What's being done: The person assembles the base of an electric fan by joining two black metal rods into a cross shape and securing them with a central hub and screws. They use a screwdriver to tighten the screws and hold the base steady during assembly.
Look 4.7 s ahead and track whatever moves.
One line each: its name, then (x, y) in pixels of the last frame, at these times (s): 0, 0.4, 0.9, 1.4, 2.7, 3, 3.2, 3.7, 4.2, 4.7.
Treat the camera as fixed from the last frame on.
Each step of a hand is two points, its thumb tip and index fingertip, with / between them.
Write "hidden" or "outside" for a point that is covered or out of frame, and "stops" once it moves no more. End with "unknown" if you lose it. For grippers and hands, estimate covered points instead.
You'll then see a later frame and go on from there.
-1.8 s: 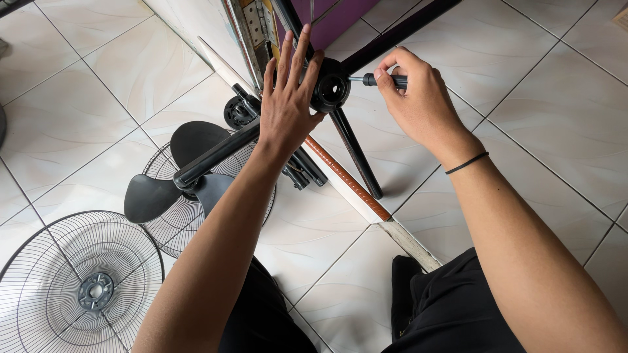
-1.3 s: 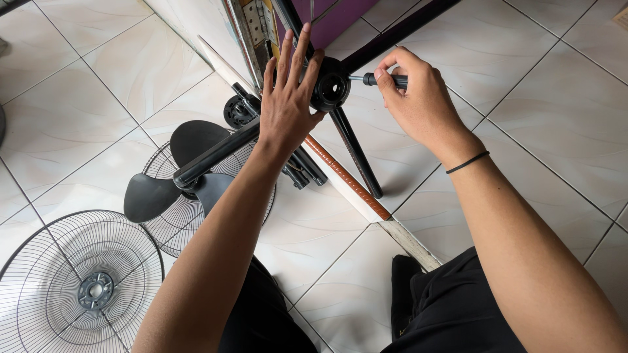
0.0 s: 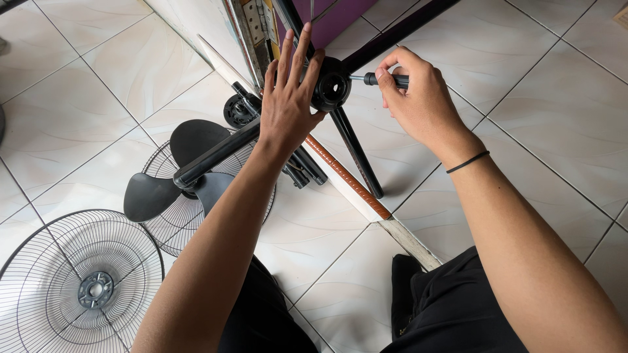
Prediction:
right hand: (376, 69)/(381, 80) (373, 75)/(380, 68) (377, 71)/(385, 83) (371, 76)/(380, 75) (376, 64)/(387, 67) (378, 70)/(385, 74) (375, 73)/(382, 73) stops

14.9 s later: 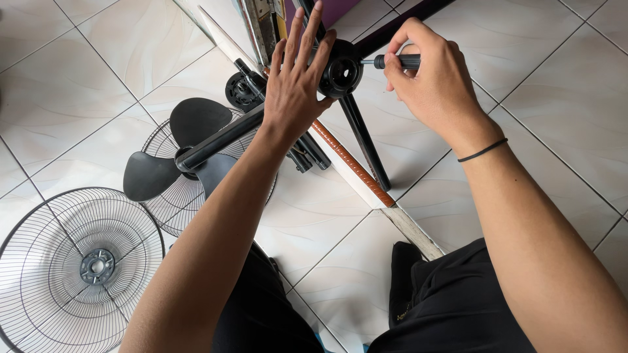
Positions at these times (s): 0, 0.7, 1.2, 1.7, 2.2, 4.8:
right hand: (385, 55)/(394, 55) (381, 64)/(393, 52) (383, 71)/(393, 63) (385, 71)/(397, 65) (396, 69)/(402, 58) unknown

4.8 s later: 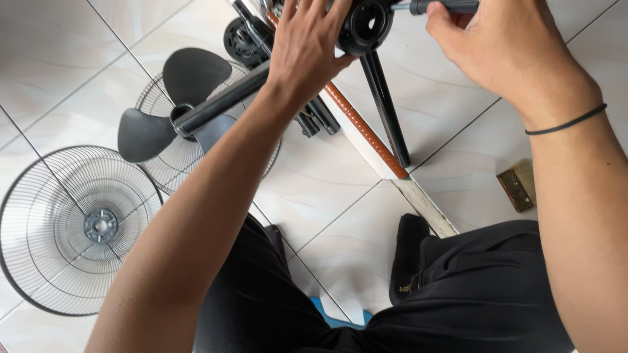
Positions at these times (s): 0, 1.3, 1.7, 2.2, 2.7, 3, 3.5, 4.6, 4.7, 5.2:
black-handled screwdriver: hidden (439, 5) (434, 2) (438, 13) (425, 18) (425, 14) (417, 22) (402, 21) (409, 22) (399, 23)
black cross-shaped fan base: (366, 22) (363, 26) (364, 27) (366, 29) (365, 28) (366, 29) (365, 31) (362, 33) stops
left hand: (359, 57)/outside (361, 60)/outside (362, 61)/outside (362, 63)/outside (361, 62)/outside (359, 62)/outside (357, 67)/outside stops

